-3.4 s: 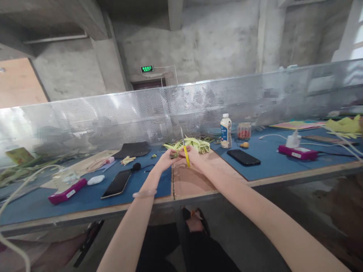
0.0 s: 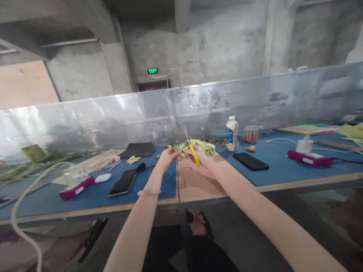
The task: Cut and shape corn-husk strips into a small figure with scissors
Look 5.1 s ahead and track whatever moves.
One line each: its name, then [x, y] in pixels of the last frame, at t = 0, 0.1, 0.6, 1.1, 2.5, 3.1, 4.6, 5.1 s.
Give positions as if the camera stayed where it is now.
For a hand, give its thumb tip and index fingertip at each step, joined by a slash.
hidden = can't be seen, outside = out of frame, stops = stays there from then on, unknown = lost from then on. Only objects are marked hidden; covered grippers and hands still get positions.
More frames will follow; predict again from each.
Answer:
scissors with yellow and red handles: [192, 149] [193, 150] [198, 156] [197, 157] [195, 157] [195, 157] [194, 157] [199, 152]
left hand: [179, 151]/[181, 150] [178, 149]/[179, 148] [173, 146]/[175, 145] [175, 148]/[176, 148] [177, 150]/[177, 148] [177, 151]/[177, 149] [178, 153]/[177, 149] [176, 150]/[177, 149]

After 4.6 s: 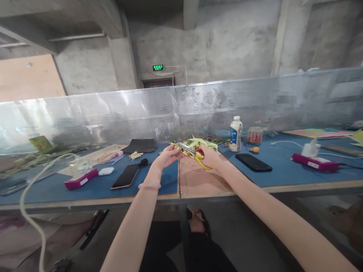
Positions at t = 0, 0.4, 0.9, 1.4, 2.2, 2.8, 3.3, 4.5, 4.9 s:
scissors with yellow and red handles: [196, 155] [201, 150] [203, 159] [203, 163] [205, 162] stops
small corn-husk figure: [177, 146] [176, 146] [176, 145] [177, 147] [182, 154] stops
left hand: [180, 150]/[180, 146] [179, 147]/[180, 147] [178, 146]/[180, 145] [180, 149]/[182, 148] [183, 153]/[185, 154] stops
right hand: [197, 156]/[198, 152] [201, 151]/[205, 148] [202, 158]/[205, 157] [202, 158]/[205, 158] [190, 155]/[189, 157] stops

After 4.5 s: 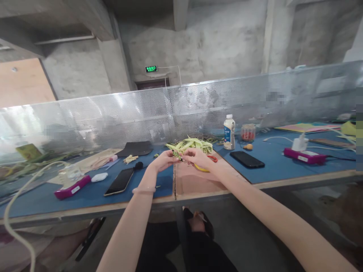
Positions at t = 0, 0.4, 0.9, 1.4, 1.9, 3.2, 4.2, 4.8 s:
left hand: [178, 154]/[180, 155] [178, 154]/[180, 154] [179, 156]/[180, 154] [179, 156]/[180, 154] [179, 156]/[180, 154] [179, 157]/[180, 154] [178, 156]/[179, 153] [176, 148]/[177, 142]
right hand: [182, 157]/[183, 158] [183, 157]/[183, 157] [184, 158]/[183, 158] [183, 157]/[183, 158] [183, 158]/[184, 159] [183, 158]/[183, 158] [181, 161]/[181, 156] [186, 150]/[185, 150]

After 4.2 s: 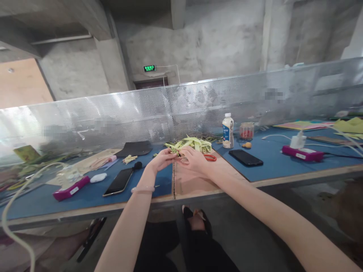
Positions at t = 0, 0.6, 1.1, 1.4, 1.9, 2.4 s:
left hand: [177, 156]/[178, 152] [175, 148]/[176, 141] [182, 155]/[183, 151] [181, 154]/[184, 152] [182, 156]/[184, 152] [182, 154]/[181, 152]
right hand: [180, 160]/[180, 155] [185, 149]/[184, 149] [185, 150]/[184, 151] [183, 150]/[183, 152] [182, 150]/[182, 150] [187, 151]/[189, 148]

